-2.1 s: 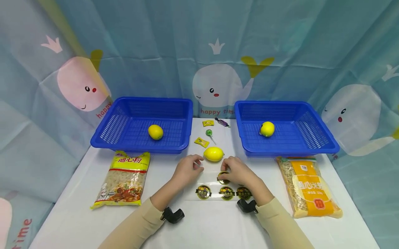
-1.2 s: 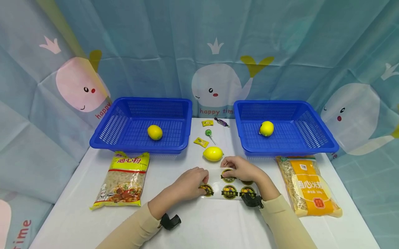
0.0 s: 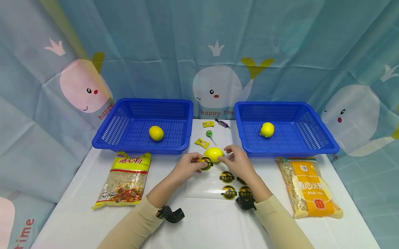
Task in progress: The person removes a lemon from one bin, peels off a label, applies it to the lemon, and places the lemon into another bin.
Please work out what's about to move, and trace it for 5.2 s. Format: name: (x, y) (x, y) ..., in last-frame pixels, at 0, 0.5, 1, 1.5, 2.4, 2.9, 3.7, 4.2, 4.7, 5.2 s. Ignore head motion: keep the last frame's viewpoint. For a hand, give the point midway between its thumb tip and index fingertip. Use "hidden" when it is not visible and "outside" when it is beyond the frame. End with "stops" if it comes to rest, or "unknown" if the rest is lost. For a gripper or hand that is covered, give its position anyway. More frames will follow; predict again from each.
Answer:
yellow lemon: (214, 155) (214, 155) (219, 157) (216, 160) (214, 159) (214, 160) (214, 161) (216, 163) stops
round black and gold sticker: (205, 163) (205, 163) (204, 161) (205, 160) (205, 159) (207, 160) (212, 161) (215, 163) stops

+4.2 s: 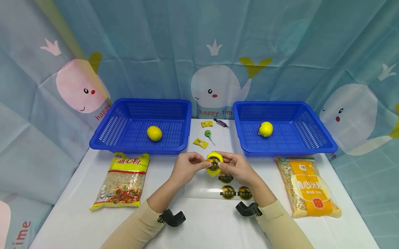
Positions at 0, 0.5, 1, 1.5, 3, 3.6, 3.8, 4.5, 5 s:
yellow lemon: (214, 163) (216, 163) (215, 163) (213, 163) (213, 160) (214, 159) (215, 159) (222, 156) (235, 152)
round black and gold sticker: (213, 163) (215, 164) (213, 163) (212, 161) (213, 158) (214, 158) (216, 158) (222, 153) (236, 148)
left hand: (204, 164) (203, 164) (200, 161) (208, 163) (205, 158) (206, 157) (207, 157) (214, 153) (229, 149)
right hand: (212, 160) (213, 160) (212, 159) (210, 155) (239, 140) (294, 131) (308, 131) (326, 140) (325, 139)

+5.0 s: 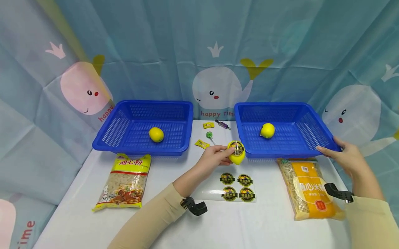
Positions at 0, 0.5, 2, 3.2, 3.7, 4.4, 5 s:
yellow lemon: (236, 153) (247, 142) (303, 142) stops
yellow lemon: (156, 135) (156, 135) (156, 135) (156, 135) (154, 133) (159, 136) (158, 126)
round black and gold sticker: (237, 149) (249, 137) hidden hidden hidden hidden hidden
left hand: (230, 150) (241, 139) (210, 138) (160, 125) (156, 131) (154, 134) (154, 126)
right hand: (328, 140) (328, 141) (334, 138) (226, 133) (202, 130) (178, 138) (179, 137)

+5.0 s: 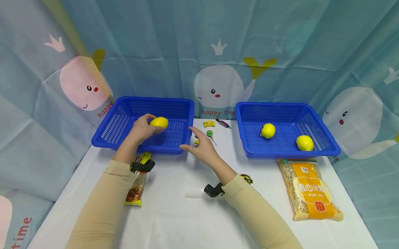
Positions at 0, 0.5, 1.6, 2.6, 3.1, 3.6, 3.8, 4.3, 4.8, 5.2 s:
yellow lemon: (159, 124) (183, 131) (216, 146) (217, 156) stops
clear sticker backing sheet: (207, 183) (207, 183) (207, 183) (207, 183) (207, 183) (207, 183) (207, 183) (224, 186) (219, 185) (217, 187)
left hand: (155, 124) (180, 128) (208, 146) (209, 156) (208, 154) (205, 155) (203, 157) (205, 159) (219, 174) (218, 175)
right hand: (180, 136) (187, 131) (215, 148) (217, 157) (216, 157) (220, 158) (224, 165) (232, 181) (226, 178) (225, 176)

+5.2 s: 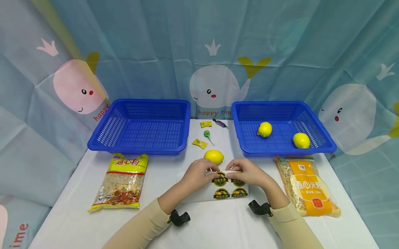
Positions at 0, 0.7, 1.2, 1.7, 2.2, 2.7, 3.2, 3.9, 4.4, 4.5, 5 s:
round black and gold sticker: (219, 179) (219, 170) (205, 160) (203, 161) (201, 160) (200, 161) (203, 161) (205, 162) (207, 162) (208, 161) (210, 161)
left hand: (216, 176) (212, 170) (198, 161) (197, 161) (198, 161) (201, 163) (204, 163) stops
right hand: (222, 176) (223, 176) (224, 175) (222, 169) (205, 157) (209, 154) (210, 156) (207, 158) (210, 159) (211, 158) (212, 156)

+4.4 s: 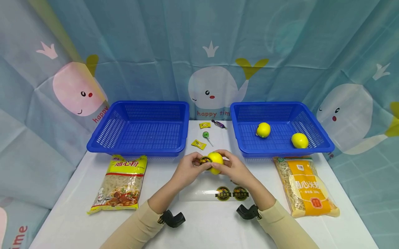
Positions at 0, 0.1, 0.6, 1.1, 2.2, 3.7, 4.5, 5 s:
round black and gold sticker: (206, 163) (207, 162) (209, 161) (211, 162) (214, 161) (216, 160) (214, 160) (213, 159)
left hand: (204, 164) (204, 164) (205, 163) (206, 163) (206, 162) (211, 158) stops
right hand: (209, 159) (210, 159) (211, 156) (210, 158) (211, 158) (215, 155) (257, 137) (302, 129)

